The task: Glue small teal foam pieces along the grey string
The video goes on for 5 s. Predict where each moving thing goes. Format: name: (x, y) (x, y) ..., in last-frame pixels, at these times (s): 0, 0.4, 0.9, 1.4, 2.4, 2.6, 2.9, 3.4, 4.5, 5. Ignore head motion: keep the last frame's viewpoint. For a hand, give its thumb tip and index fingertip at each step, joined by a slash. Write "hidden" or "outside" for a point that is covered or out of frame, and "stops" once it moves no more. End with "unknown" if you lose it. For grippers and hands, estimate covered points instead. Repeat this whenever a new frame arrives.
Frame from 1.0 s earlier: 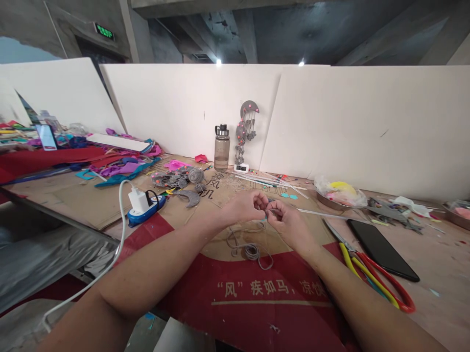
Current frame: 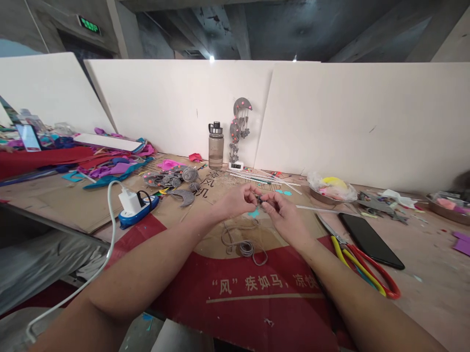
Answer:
blue hot glue gun: (261, 199) (261, 199) (261, 199) (261, 199) (276, 203) (283, 191) (281, 183) (272, 186) stops
small teal foam piece: (254, 213) (255, 209) (255, 202) (232, 179) (238, 178) (236, 179) (236, 178) (239, 180) (242, 183) (243, 183)
left hand: (256, 209)/(259, 197) (257, 205)/(258, 192) (253, 199)/(254, 185) (234, 173)/(227, 166) (236, 175)/(232, 167) (235, 175)/(230, 168) (235, 174)/(229, 169) (238, 176)/(232, 169) (241, 178)/(236, 171) (241, 178)/(236, 171)
right hand: (264, 203)/(262, 203) (263, 206)/(262, 208) (264, 204)/(264, 207) (249, 220)/(245, 227) (278, 210)/(280, 213) (277, 205)/(278, 202) (273, 196)/(276, 190) (269, 199)/(269, 190) stops

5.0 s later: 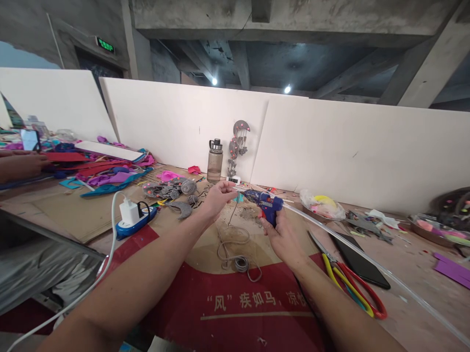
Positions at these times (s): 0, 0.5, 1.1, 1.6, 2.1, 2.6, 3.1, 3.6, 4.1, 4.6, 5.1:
blue hot glue gun: (266, 203) (273, 210) (261, 218) stops
small teal foam piece: (240, 198) (245, 198) (252, 209) (255, 211) (257, 215) stops
left hand: (239, 194)/(235, 187) (241, 197)/(242, 189) (247, 206)/(250, 207) (251, 208)/(252, 208) (257, 211)/(255, 210) (259, 211)/(260, 215) (254, 213)/(254, 216) (255, 216)/(254, 217) (253, 215)/(253, 218) (262, 214)/(260, 214) (257, 212)/(255, 215)
right hand: (263, 217)/(264, 209) (274, 219)/(279, 225) (257, 209)/(263, 209) (258, 210)/(258, 212) (261, 209)/(261, 211) (264, 211)/(264, 216) (263, 214)/(262, 210) (263, 213)/(262, 216) (261, 214)/(261, 218) (265, 211)/(265, 216) (263, 213)/(261, 217)

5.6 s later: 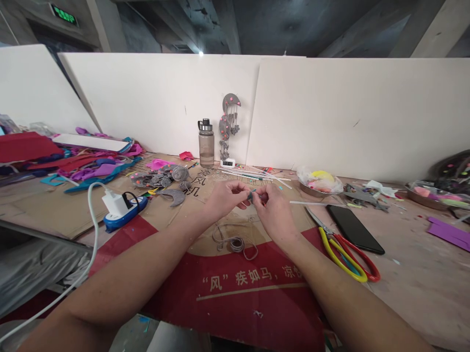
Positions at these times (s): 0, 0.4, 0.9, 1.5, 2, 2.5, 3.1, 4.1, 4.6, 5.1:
blue hot glue gun: (253, 200) (253, 200) (253, 200) (253, 200) (253, 200) (253, 200) (253, 200) (267, 197) (272, 178) (265, 181)
small teal foam piece: (250, 197) (251, 198) (252, 199) (252, 199) (250, 202) (249, 197) (211, 162) (236, 174) (231, 174) (230, 174)
left hand: (251, 193)/(249, 197) (250, 194)/(249, 197) (252, 195)/(252, 198) (251, 187)/(252, 199) (251, 194)/(249, 199) (250, 192)/(248, 195) (211, 159)/(208, 164) (235, 170)/(234, 174) (231, 170)/(229, 177) (230, 172)/(228, 177)
right hand: (256, 194)/(258, 199) (255, 194)/(254, 197) (255, 195)/(255, 202) (255, 194)/(257, 203) (253, 195)/(255, 203) (252, 194)/(252, 197) (242, 207)/(238, 213) (269, 203)/(270, 203) (265, 191)/(272, 183) (259, 194)/(262, 179)

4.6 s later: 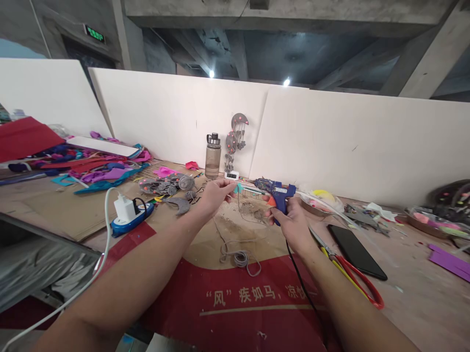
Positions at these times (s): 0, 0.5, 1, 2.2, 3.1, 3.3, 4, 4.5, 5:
blue hot glue gun: (278, 195) (270, 197) (266, 199) (266, 199) (267, 199) stops
right hand: (270, 207)/(277, 199) (265, 209)/(268, 195) (263, 211)/(263, 201) (263, 211)/(264, 199) stops

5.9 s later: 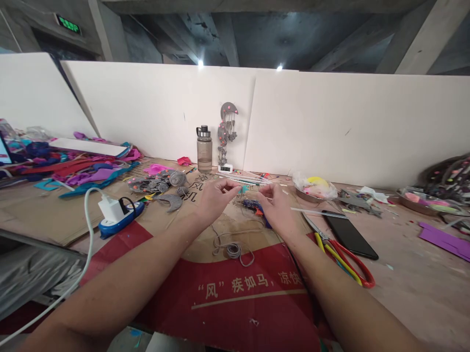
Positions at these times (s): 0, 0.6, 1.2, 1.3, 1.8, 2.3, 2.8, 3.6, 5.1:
small teal foam piece: (244, 190) (245, 189) (245, 194) (244, 195) (246, 198) (246, 198) (245, 199) (246, 200) (254, 197)
left hand: (240, 188)/(240, 190) (243, 188)/(241, 193) (245, 191)/(242, 196) (244, 192)/(242, 196) (247, 193)/(242, 199) (248, 195)/(244, 199) (246, 194)/(242, 198) (243, 197)/(240, 198) (226, 191)/(222, 198)
right hand: (257, 193)/(262, 193) (249, 196)/(249, 198) (248, 195)/(250, 198) (248, 194)/(252, 197) (250, 194)/(250, 196) (249, 194)/(249, 197) (248, 195)/(248, 197) (250, 196)/(248, 197) (261, 194)/(264, 201)

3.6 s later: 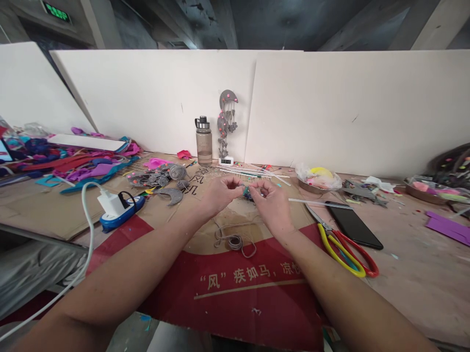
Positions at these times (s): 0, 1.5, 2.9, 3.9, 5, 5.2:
small teal foam piece: (247, 192) (256, 189) (253, 192) hidden hidden (200, 159)
left hand: (244, 189)/(241, 191) (226, 184)/(223, 191) (231, 176)/(227, 192) (246, 197)/(250, 196) (215, 168)/(215, 169) (198, 155)/(198, 158)
right hand: (251, 188)/(249, 189) (262, 186)/(266, 192) (259, 189)/(261, 195) (253, 196)/(252, 199) (253, 189)/(252, 189) (254, 190)/(249, 190)

